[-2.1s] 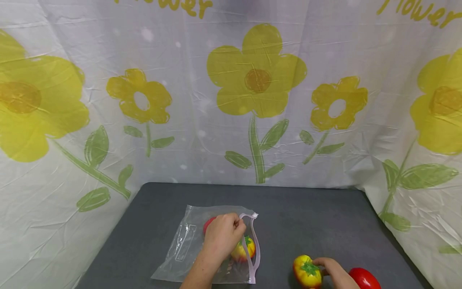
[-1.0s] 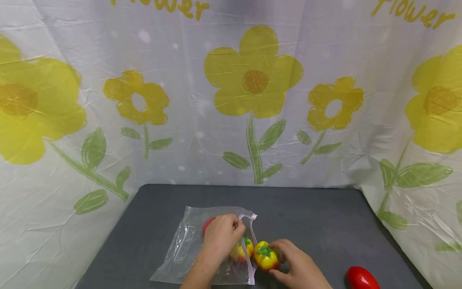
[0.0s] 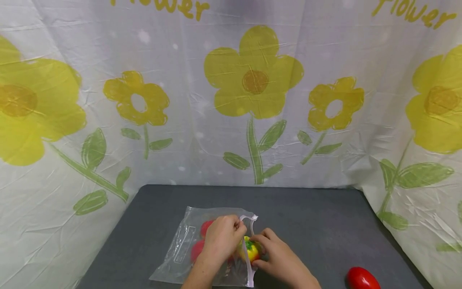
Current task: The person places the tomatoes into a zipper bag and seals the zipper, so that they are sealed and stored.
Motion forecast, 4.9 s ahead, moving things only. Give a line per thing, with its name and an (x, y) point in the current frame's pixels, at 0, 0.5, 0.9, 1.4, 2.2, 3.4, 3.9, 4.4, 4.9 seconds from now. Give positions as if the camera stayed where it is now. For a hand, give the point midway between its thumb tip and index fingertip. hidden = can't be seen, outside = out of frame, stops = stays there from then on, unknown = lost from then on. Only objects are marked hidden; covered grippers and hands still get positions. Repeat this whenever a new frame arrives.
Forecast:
red and yellow tomato: (249, 250) (242, 252) (237, 256) (234, 250) stops
red and yellow tomato: (363, 279) (363, 279) (363, 279) (363, 279) (363, 279) hidden hidden (356, 270) (329, 258)
right hand: (246, 251) (242, 251) (247, 252) (247, 256) (275, 258) unknown

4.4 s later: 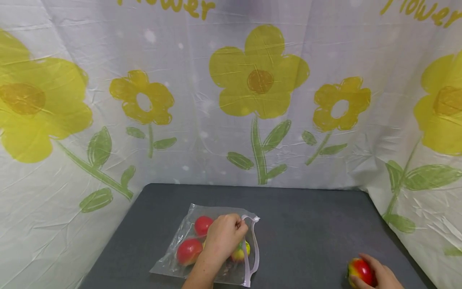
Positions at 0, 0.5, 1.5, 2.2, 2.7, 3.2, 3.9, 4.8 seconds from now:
red and yellow tomato: (361, 272) (333, 260) (276, 254) (256, 255) (245, 260) (233, 263) stops
left hand: (235, 228) (236, 228) (235, 228) (237, 230) (238, 230) (236, 230) (239, 230) (239, 215)
right hand: (349, 264) (323, 251) (273, 251) (254, 252) (247, 253) (247, 263) (254, 277) outside

